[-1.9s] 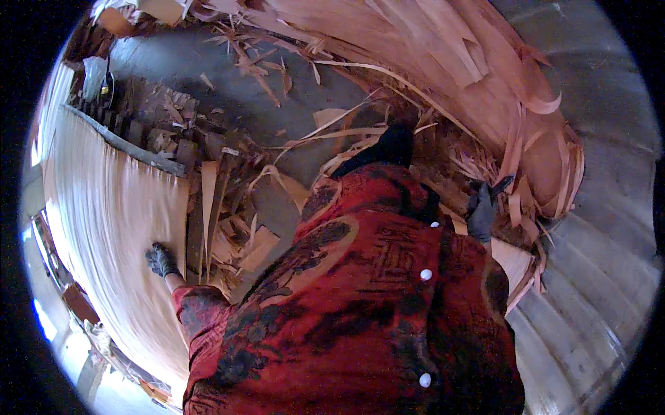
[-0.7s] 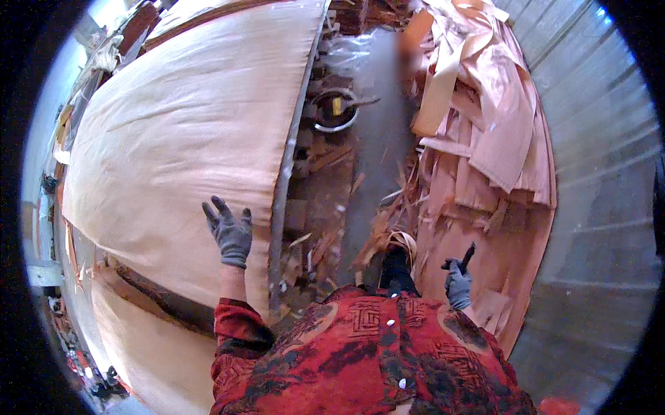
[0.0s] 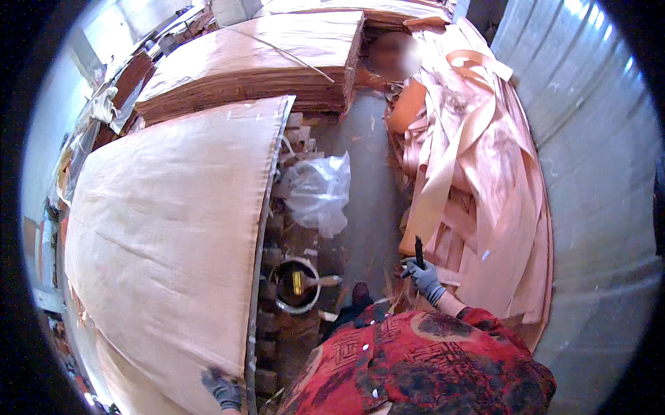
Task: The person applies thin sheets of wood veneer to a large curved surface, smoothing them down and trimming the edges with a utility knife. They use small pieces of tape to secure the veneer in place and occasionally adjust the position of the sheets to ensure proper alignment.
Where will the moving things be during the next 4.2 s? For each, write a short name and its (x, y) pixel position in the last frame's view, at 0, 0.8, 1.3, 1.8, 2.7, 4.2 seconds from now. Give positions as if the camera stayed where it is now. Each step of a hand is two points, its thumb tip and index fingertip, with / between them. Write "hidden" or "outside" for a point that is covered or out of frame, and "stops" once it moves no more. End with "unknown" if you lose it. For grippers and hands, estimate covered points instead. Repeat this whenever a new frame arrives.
black utility knife: (419, 252) (377, 121) (354, 93) (325, 84) (299, 81) (261, 204)
long thin bamboo stick: (283, 51) (283, 51) (283, 51) (282, 48) (223, 62) (157, 220)
large pale wood veneer sheet: (166, 239) (166, 239) (166, 239) (166, 239) (166, 239) (159, 301)
left hand: (229, 372)/(208, 365) (256, 260)/(232, 255) (274, 262)/(244, 268) (378, 213)/(366, 237) (362, 285)/(352, 309) (211, 403)/(213, 403)
right hand: (409, 262)/(405, 262) (374, 129)/(371, 131) (349, 102)/(349, 103) (319, 88)/(319, 92) (297, 92)/(300, 96) (267, 218)/(251, 203)

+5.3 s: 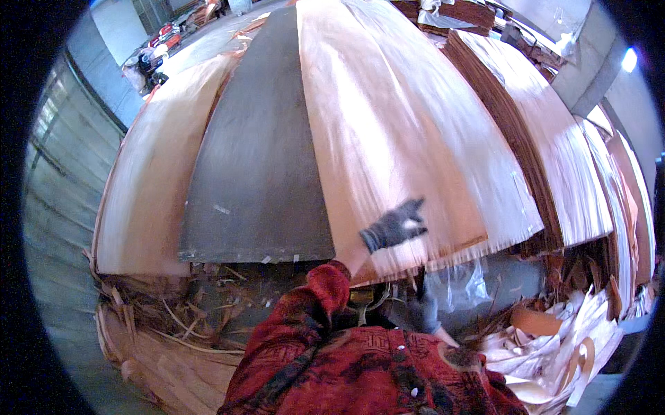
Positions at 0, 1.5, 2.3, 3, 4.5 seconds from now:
black utility knife: (421, 282) (604, 231) (613, 214) (612, 221) (615, 225)
large pale wood veneer sheet: (400, 145) (499, 148) (538, 143) (547, 160) (544, 188)
left hand: (420, 230)/(422, 212) (497, 253)/(513, 247) (545, 195)/(544, 197) (586, 211)/(579, 211) (565, 240)/(560, 239)
right hand: (409, 288)/(420, 269) (604, 233)/(601, 226) (610, 216)/(607, 216) (610, 223)/(609, 222) (612, 226)/(612, 224)

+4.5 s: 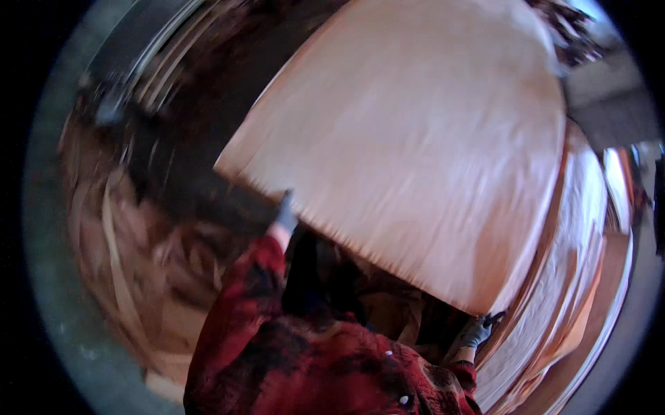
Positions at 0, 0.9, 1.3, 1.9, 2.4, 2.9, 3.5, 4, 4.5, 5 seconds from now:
black utility knife: (495, 319) (482, 314) (477, 310) (473, 310) (475, 359) (495, 397) (452, 282) (374, 246) (375, 241) (386, 248)
long thin bamboo stick: hidden hidden hidden hidden (477, 341) (491, 278) (490, 139) (423, 112) (428, 112) (446, 97)
large pale wood veneer sheet: (416, 145) (386, 207) (394, 201) (409, 193) (448, 172) (443, 154) (392, 139) (370, 123) (375, 131) (384, 124)
left hand: (288, 190)/(300, 190) (295, 203)/(292, 203) (284, 199)/(280, 203) (281, 192)/(283, 201) (287, 198)/(290, 209) (295, 214)/(296, 224) (263, 184)/(241, 158) (257, 157)/(239, 134) (258, 164)/(249, 146) (262, 169)/(254, 154)
right hand: (485, 313)/(492, 310) (472, 310)/(474, 309) (466, 305)/(467, 306) (464, 302)/(467, 301) (476, 355)/(475, 355) (495, 389)/(507, 390) (441, 274)/(428, 275) (363, 239)/(350, 241) (366, 235)/(353, 238) (373, 240)/(367, 242)

